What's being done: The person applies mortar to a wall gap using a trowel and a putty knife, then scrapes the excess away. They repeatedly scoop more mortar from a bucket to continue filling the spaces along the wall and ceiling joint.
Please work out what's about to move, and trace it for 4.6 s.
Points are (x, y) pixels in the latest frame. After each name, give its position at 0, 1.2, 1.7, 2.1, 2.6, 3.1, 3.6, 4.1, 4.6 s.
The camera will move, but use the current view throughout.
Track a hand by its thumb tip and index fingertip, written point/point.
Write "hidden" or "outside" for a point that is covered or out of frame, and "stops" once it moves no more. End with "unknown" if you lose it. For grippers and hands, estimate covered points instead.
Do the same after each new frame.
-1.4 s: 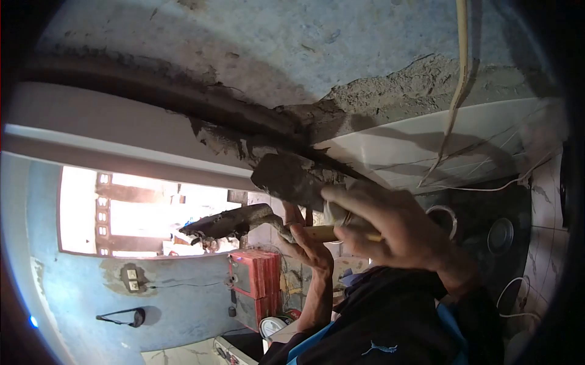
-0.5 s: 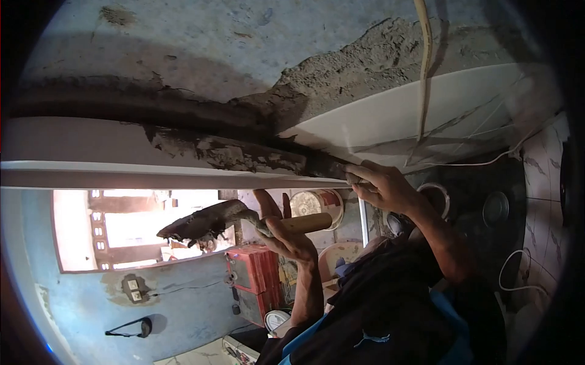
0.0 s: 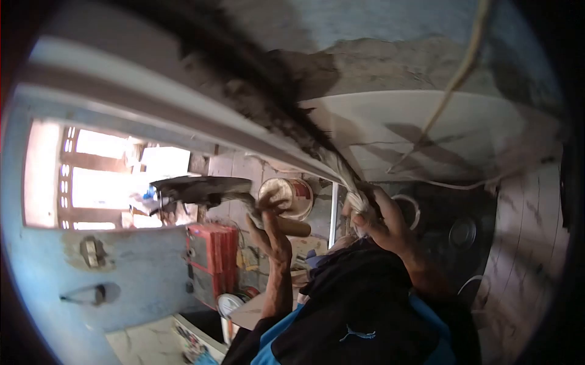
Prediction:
wooden-handled trowel: (221, 189) (344, 228) (349, 238) (341, 223) (345, 229) (214, 216) (218, 172) stops
yellow-handled putty knife: (355, 193) (409, 245) (410, 224) (413, 220) (402, 213) (366, 194) (294, 169) (294, 171) (323, 179)
left hand: (265, 216)/(260, 198) (327, 274)/(328, 265) (330, 282)/(331, 276) (333, 266)/(325, 265) (337, 273)/(332, 266) (263, 240)/(277, 231) (253, 193)/(264, 167) (256, 193)/(266, 169) (258, 191)/(267, 166)
right hand: (356, 213)/(352, 186) (424, 242)/(418, 223) (416, 231)/(415, 231) (426, 240)/(410, 224) (422, 227)/(400, 213) (367, 206)/(363, 182) (281, 186)/(302, 148) (289, 185)/(296, 152) (326, 194)/(320, 167)

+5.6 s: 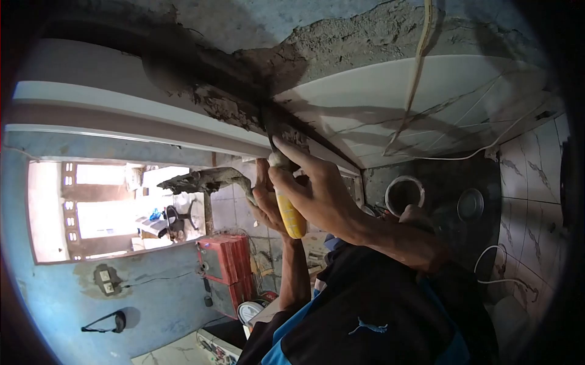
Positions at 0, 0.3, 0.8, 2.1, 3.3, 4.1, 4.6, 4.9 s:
wooden-handled trowel: (213, 178) (214, 177) (217, 175) (240, 197) (215, 185) (222, 175) (224, 172) (227, 172)
yellow-handled putty knife: (279, 161) (287, 164) (339, 133) (309, 188) (302, 165) (327, 173) (334, 134) (325, 122)
left hand: (260, 191)/(259, 166) (261, 188)/(260, 166) (259, 192)/(260, 166) (275, 218)/(280, 210) (255, 195)/(257, 172) (262, 189)/(264, 165) stops
right hand: (275, 175)/(278, 142) (286, 177)/(284, 147) (344, 138)/(333, 123) (340, 212)/(316, 187) (301, 173)/(303, 154) (326, 177)/(322, 157) (331, 128)/(335, 138) (317, 113)/(326, 132)

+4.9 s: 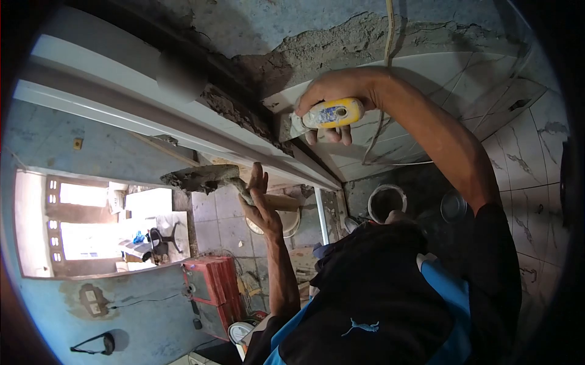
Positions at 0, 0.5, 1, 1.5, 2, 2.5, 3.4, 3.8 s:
wooden-handled trowel: (216, 176) (228, 195) (233, 215) (189, 201) (205, 185) (209, 183) stops
yellow-handled putty knife: (308, 120) (299, 180) (265, 200) (303, 155) (254, 160) (263, 155) (293, 137) (309, 165)
left hand: (251, 189)/(251, 170) (263, 212)/(266, 207) (269, 233)/(267, 234) (234, 202)/(237, 191) (234, 203)/(249, 179) (252, 187)/(250, 173) (254, 190)/(251, 167) (255, 188)/(248, 168)
right hand: (301, 112)/(309, 131) (330, 208)/(305, 178) (306, 207)/(269, 201) (306, 163)/(295, 151) (250, 174)/(258, 144) (266, 161)/(264, 142) (303, 150)/(288, 127) (311, 171)/(304, 158)

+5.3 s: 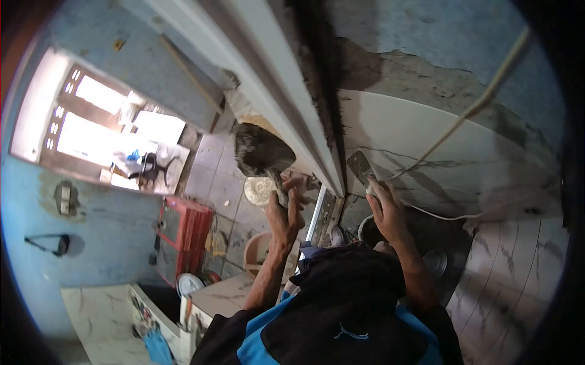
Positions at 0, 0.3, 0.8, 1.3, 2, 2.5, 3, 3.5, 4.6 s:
wooden-handled trowel: (266, 157) (270, 195) (274, 212) (234, 155) (221, 142) (223, 141) (251, 142) (253, 141) (255, 138)
yellow-handled putty knife: (368, 181) (313, 203) (338, 202) (362, 148) (288, 115) (291, 106) (343, 131) (339, 95) (342, 96)
left hand: (291, 189)/(293, 184) (297, 229)/(292, 225) (305, 241)/(302, 236) (276, 182)/(276, 162) (276, 170)/(278, 150) (281, 166)/(281, 148) (287, 166)/(282, 148) (295, 162)/(288, 137) (295, 162)/(287, 146)
right hand: (370, 196)/(369, 179) (350, 220)/(323, 204) (361, 222)/(348, 202) (376, 149)/(352, 128) (277, 133)/(303, 98) (279, 117)/(287, 97) (344, 154)/(329, 122) (345, 121)/(339, 80) (358, 127)/(348, 94)

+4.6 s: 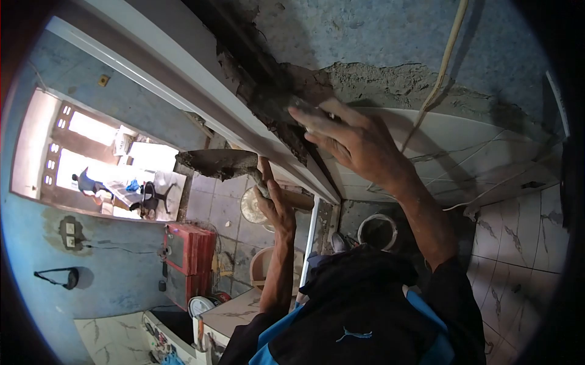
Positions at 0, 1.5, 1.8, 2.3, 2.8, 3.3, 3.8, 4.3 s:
wooden-handled trowel: (231, 163) (236, 165) (236, 166) (258, 174) (272, 191) (229, 198) (223, 171) (229, 165)
yellow-handled putty knife: (292, 117) (306, 174) (302, 173) (349, 189) (299, 212) (342, 195) (301, 176) (302, 177)
left hand: (269, 181)/(262, 167) (266, 190)/(265, 167) (266, 191)/(260, 179) (281, 201)/(278, 195) (300, 228)/(292, 228) (270, 214)/(270, 205) (257, 190)/(250, 167) (260, 185)/(255, 172)
right hand: (312, 143)/(296, 114) (300, 186)/(309, 167) (299, 186)/(306, 166) (356, 206)/(353, 179) (323, 226)/(298, 214) (339, 199)/(338, 187) (299, 180)/(306, 166) (300, 180)/(304, 168)

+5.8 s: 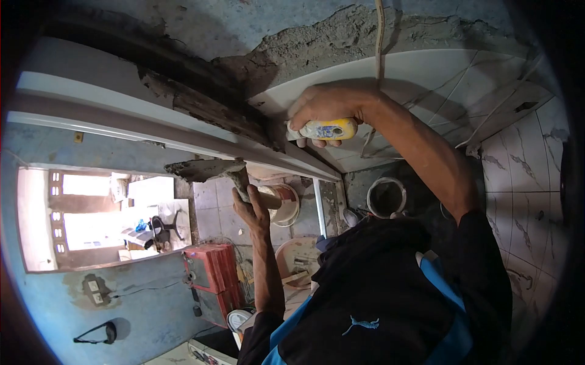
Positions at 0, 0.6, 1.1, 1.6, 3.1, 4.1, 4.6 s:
yellow-handled putty knife: (300, 130) (302, 166) (291, 166) (322, 153) (301, 136) (295, 132) (295, 131)
right hand: (296, 130)/(299, 137) (301, 173)/(301, 156) (287, 176)/(287, 156) (319, 153)/(317, 151) (307, 139)/(302, 132) (302, 135)/(296, 126) (304, 136)/(297, 127)

